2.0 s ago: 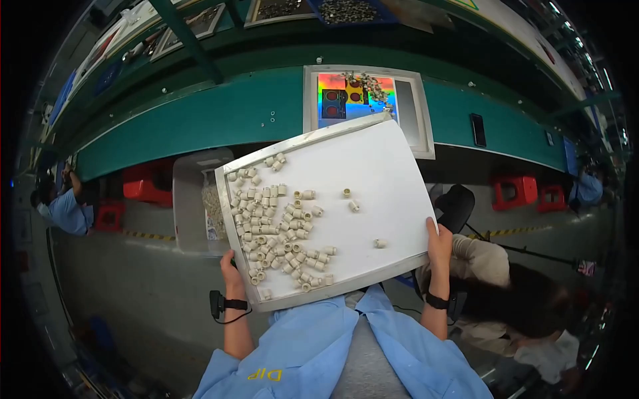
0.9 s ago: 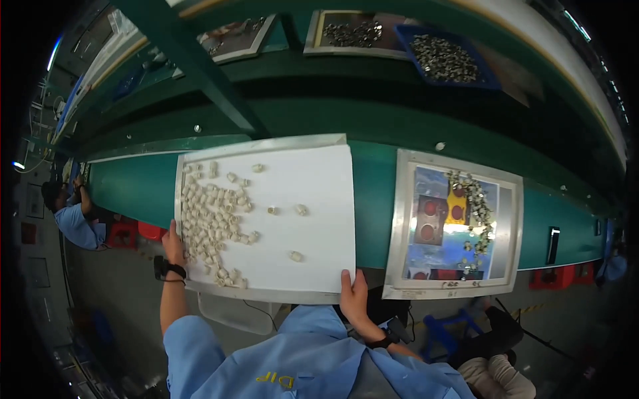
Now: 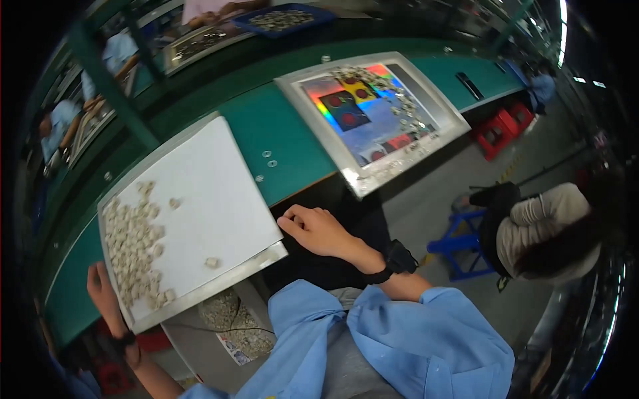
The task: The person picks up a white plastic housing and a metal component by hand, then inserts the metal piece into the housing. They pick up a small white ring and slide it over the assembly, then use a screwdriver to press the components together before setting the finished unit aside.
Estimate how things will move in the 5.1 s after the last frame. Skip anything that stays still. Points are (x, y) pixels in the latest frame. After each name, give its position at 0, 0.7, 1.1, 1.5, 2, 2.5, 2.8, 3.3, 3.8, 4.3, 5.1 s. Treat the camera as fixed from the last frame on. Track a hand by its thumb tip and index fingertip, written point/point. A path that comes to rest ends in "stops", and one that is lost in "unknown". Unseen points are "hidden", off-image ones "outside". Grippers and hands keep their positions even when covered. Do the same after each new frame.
green-handled screwdriver: hidden (275, 303) (274, 313) (220, 230) (256, 145) (266, 136) stops
white plastic housing: (175, 203) (175, 203) (175, 203) (175, 203) (175, 203) (175, 203) (176, 208) (226, 201) (307, 197) (315, 203) (327, 211)
small metal switch component: hidden hidden (399, 155) (345, 186) (360, 150) (378, 142) (370, 153) (347, 125) (353, 130) (345, 148) (351, 157)
left hand: (100, 260)/(103, 261) (293, 257)/(292, 257) (286, 295)/(282, 292) (216, 230)/(208, 234) (278, 150)/(279, 143) (186, 177)/(176, 174) (183, 184)/(176, 181) (250, 169)/(246, 158) (328, 157)/(325, 147) (337, 153)/(344, 155) (343, 151)/(352, 166)
right hand: (284, 225)/(289, 222) (407, 109)/(404, 102) (400, 149)/(397, 146) (353, 189)/(349, 182) (367, 152)/(363, 147) (382, 146)/(376, 138) (373, 156)/(366, 146) (352, 130)/(346, 122) (355, 138)/(346, 124) (350, 154)/(345, 142) (354, 157)/(354, 148)

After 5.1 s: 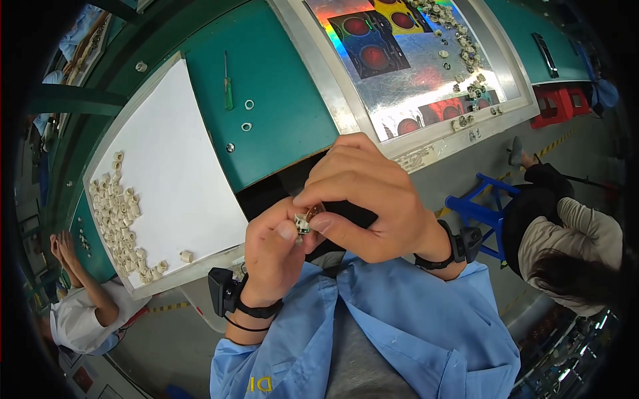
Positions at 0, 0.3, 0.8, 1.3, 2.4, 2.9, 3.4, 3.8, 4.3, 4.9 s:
white plastic housing: (299, 224) (294, 228) (281, 220) (286, 218) (302, 229) (299, 228) (306, 239) (312, 238) (315, 246) (314, 245)
small metal switch component: (305, 224) (303, 219) (295, 207) (273, 215) (279, 228) (282, 224) (287, 227) (297, 228) (302, 235) (303, 238)
left hand: (282, 224)/(311, 229) (279, 226)/(304, 223) (274, 227)/(270, 189) (257, 220)/(272, 197) (273, 234)/(275, 215) (278, 232)/(273, 212) (302, 234)/(294, 214) (314, 242)/(304, 237) (318, 252)/(310, 247) (311, 251)/(324, 245)
right hand: (313, 223)/(312, 208) (318, 224)/(307, 209) (311, 211)/(300, 193) (294, 222)/(283, 206) (303, 235)/(285, 221) (295, 237)/(286, 217) (295, 229)/(291, 209) (303, 234)/(297, 216) (303, 246)/(301, 229) (312, 247)/(307, 231)

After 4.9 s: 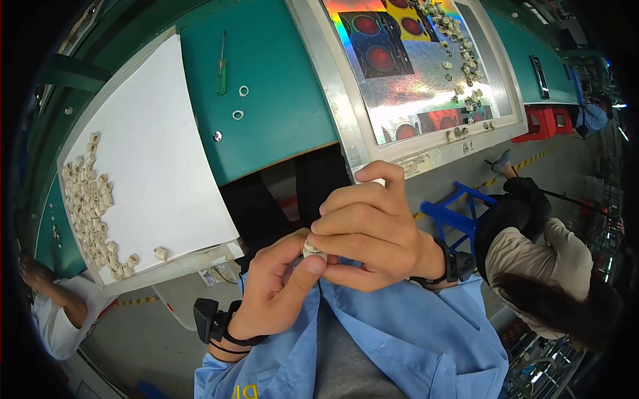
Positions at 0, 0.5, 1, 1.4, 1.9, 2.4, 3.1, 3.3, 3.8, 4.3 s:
white plastic housing: (313, 251) (304, 249) (295, 176) (297, 178) (291, 174) (322, 256) outside outside (129, 33) (129, 33)
small metal switch component: (313, 246) (298, 239) (292, 169) (293, 171) (286, 168) (318, 246) outside outside (122, 35) (122, 35)
left hand: (319, 261)/(331, 253) (297, 242)/(318, 240) (262, 183)/(281, 181) (259, 173)/(276, 177) (256, 180)/(273, 178) (309, 291)/(315, 271) outside outside (79, 72)/(81, 63) (71, 166)/(71, 152)
right hand: (320, 257)/(318, 238) (306, 252)/(298, 237) (276, 187)/(265, 163) (273, 183)/(261, 159) (269, 188)/(255, 167) (310, 275)/(302, 268) (466, 83)/(472, 64) (467, 75)/(469, 60) (468, 89)/(468, 84) (439, 124)/(440, 110)

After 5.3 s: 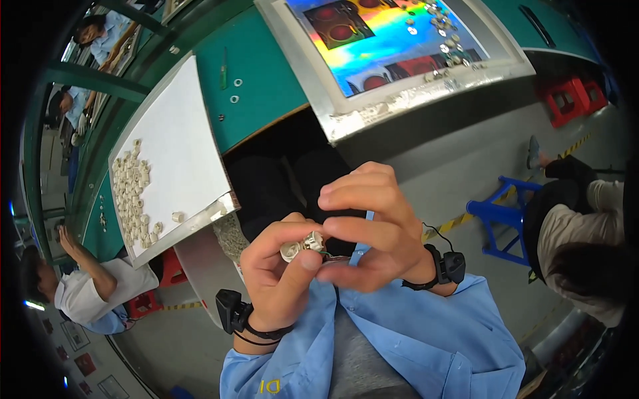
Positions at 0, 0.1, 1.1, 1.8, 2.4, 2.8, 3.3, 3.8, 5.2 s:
white plastic housing: (291, 251) (308, 247) (364, 134) (281, 157) (277, 166) (281, 169) (282, 166) (284, 167) (255, 136)
small metal switch component: (316, 242) (335, 237) (382, 122) (291, 148) (279, 163) (285, 167) (286, 164) (287, 163) (257, 132)
left hand: (310, 253)/(319, 225) (331, 250)/(338, 224) (376, 132)/(381, 125) (275, 159)/(285, 147) (264, 160)/(283, 161) (272, 163)/(287, 165) (273, 161)/(287, 162) (274, 164)/(285, 163) (249, 135)/(265, 137)
right hand: (325, 250)/(327, 228) (345, 250)/(353, 228) (389, 120)/(389, 108) (299, 148)/(293, 140) (281, 161)/(278, 156) (286, 166)/(285, 159) (289, 169)/(284, 159) (289, 172)/(284, 154) (261, 144)/(259, 124)

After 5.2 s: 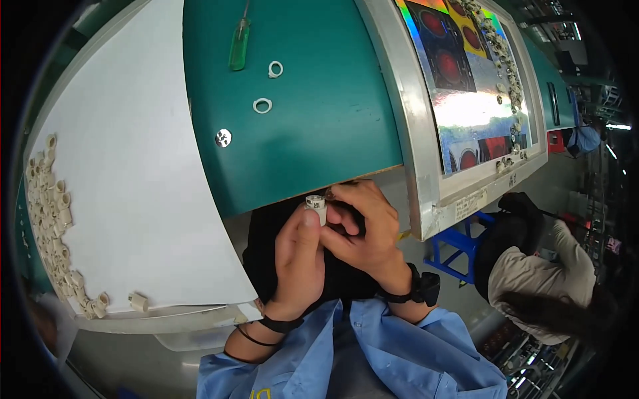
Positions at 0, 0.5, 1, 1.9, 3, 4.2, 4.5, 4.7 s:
white plastic housing: (316, 211) (310, 202) (313, 199) (416, 380) hidden hidden hidden hidden
small metal switch component: (316, 200) (313, 193) (313, 191) (428, 355) hidden hidden hidden hidden
small metal switch component: hidden hidden hidden hidden (552, 159) (568, 324) outside outside
left hand: (304, 210)/(336, 217) (295, 199)/(332, 210) (299, 195)/(331, 199) (427, 375)/(429, 356) unknown
right hand: (313, 220)/(332, 189) (305, 214)/(327, 193) (315, 207)/(321, 194) (406, 351)/(436, 364) (553, 170)/(554, 153) (563, 327)/(590, 296) (478, 396)/(495, 394) outside

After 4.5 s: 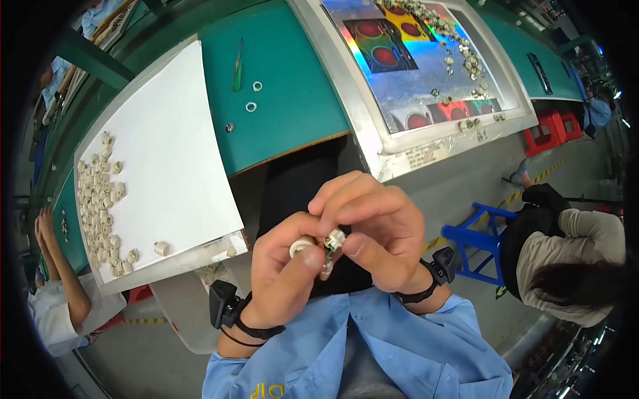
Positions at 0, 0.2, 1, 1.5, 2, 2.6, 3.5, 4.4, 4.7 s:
white plastic housing: (302, 249) (296, 252) (291, 228) (300, 226) (296, 234) (297, 235) (302, 256) (304, 261) (315, 269)
small metal switch component: (333, 243) (325, 254) (311, 223) (319, 217) (323, 235) (326, 230) (333, 238) (339, 257) (347, 255)
left hand: (313, 250)/(323, 240) (315, 250)/(323, 234) (305, 228)/(310, 222) (308, 226)/(319, 224) (322, 243)/(324, 229) (331, 241)/(326, 231) (335, 249)/(330, 233) (345, 271)/(341, 250) (352, 267)/(344, 247)
right hand: (350, 236)/(343, 208) (334, 254)/(328, 238) (323, 227)/(330, 220) (330, 223)/(337, 221) (330, 235)/(343, 230) (335, 233)/(346, 228) (338, 240)/(339, 226) (339, 269)/(346, 256) (348, 260)/(352, 248)

